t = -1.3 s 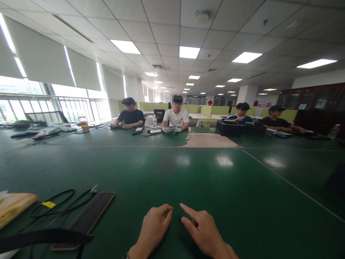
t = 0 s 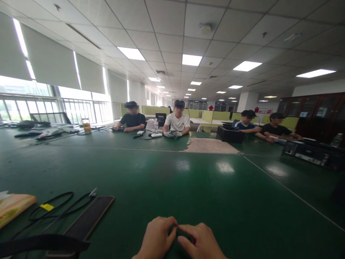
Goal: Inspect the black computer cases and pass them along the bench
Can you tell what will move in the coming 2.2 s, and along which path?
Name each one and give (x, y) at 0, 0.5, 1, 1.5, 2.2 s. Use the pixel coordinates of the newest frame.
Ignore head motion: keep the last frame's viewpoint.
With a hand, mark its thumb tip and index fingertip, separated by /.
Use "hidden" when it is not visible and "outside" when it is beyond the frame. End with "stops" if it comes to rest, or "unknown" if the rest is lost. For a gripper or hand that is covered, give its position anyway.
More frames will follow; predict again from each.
right hand: (180, 240)/(174, 235) (181, 239)/(178, 220) (182, 237)/(178, 228) (181, 240)/(177, 234) (181, 245)/(176, 230)

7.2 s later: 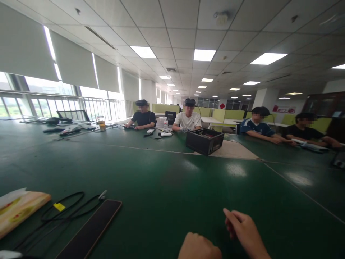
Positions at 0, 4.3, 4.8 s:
black open computer case: hidden (212, 204) (225, 152)
left hand: outside (164, 203)/(165, 219) outside/(272, 254)

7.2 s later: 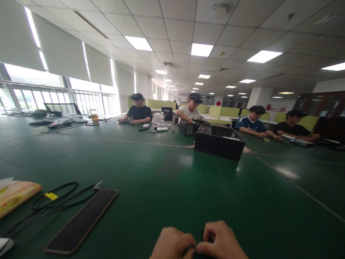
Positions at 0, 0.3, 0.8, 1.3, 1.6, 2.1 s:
left hand: (189, 251)/(193, 254) (186, 241)/(188, 241) (189, 250)/(193, 244) (195, 246)/(192, 251) (195, 244)/(184, 254) (190, 236)/(188, 239)
right hand: (199, 249)/(206, 246) (198, 248)/(205, 246) (198, 244)/(206, 246) (198, 236)/(206, 244) (209, 212)/(206, 224) (282, 173)/(294, 182)

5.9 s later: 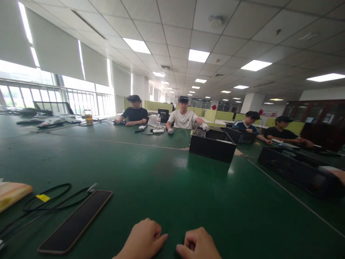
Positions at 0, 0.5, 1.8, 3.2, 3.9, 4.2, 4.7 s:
left hand: (165, 233)/(154, 246) (175, 256)/(166, 251) (166, 246)/(172, 244) (167, 232)/(165, 235) (169, 237)/(166, 241) stops
right hand: (181, 249)/(188, 256) (175, 253)/outside outside/(171, 257) outside stops

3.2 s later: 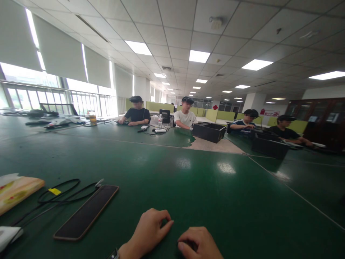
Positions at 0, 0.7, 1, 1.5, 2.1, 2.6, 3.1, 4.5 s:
left hand: (172, 222)/(169, 225) (174, 226)/(171, 231) stops

